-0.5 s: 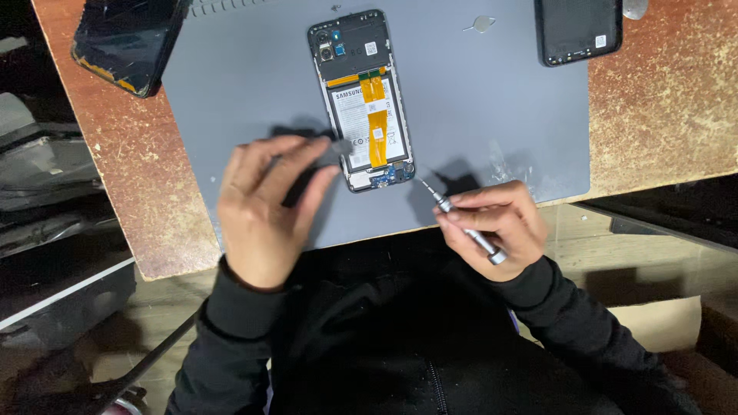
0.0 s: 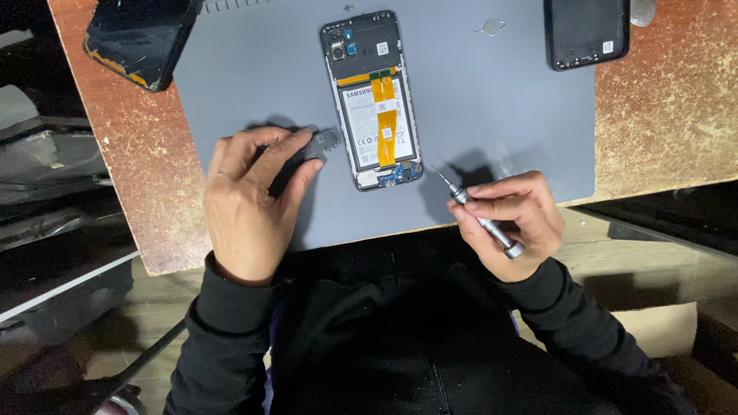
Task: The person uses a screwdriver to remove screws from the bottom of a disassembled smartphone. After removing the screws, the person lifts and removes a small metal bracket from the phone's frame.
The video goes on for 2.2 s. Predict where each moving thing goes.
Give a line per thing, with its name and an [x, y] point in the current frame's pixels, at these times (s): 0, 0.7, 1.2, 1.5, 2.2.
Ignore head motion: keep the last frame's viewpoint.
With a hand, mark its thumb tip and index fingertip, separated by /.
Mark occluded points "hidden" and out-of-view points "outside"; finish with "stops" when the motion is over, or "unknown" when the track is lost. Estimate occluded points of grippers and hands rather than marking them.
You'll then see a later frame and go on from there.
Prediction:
black phone speaker bracket: [307, 151] [305, 154] [302, 166] stops
silver precision screwdriver: [482, 218] [498, 203] [502, 201] [491, 206] [485, 209]
left hand: [316, 159]/[307, 130] [312, 164]/[305, 140] [302, 163]/[302, 150] [341, 180]/[335, 162] [401, 199]/[406, 174]
right hand: [451, 200]/[474, 208] [467, 190]/[490, 195] [471, 186]/[492, 192] [464, 190]/[471, 190] [459, 197]/[465, 197]

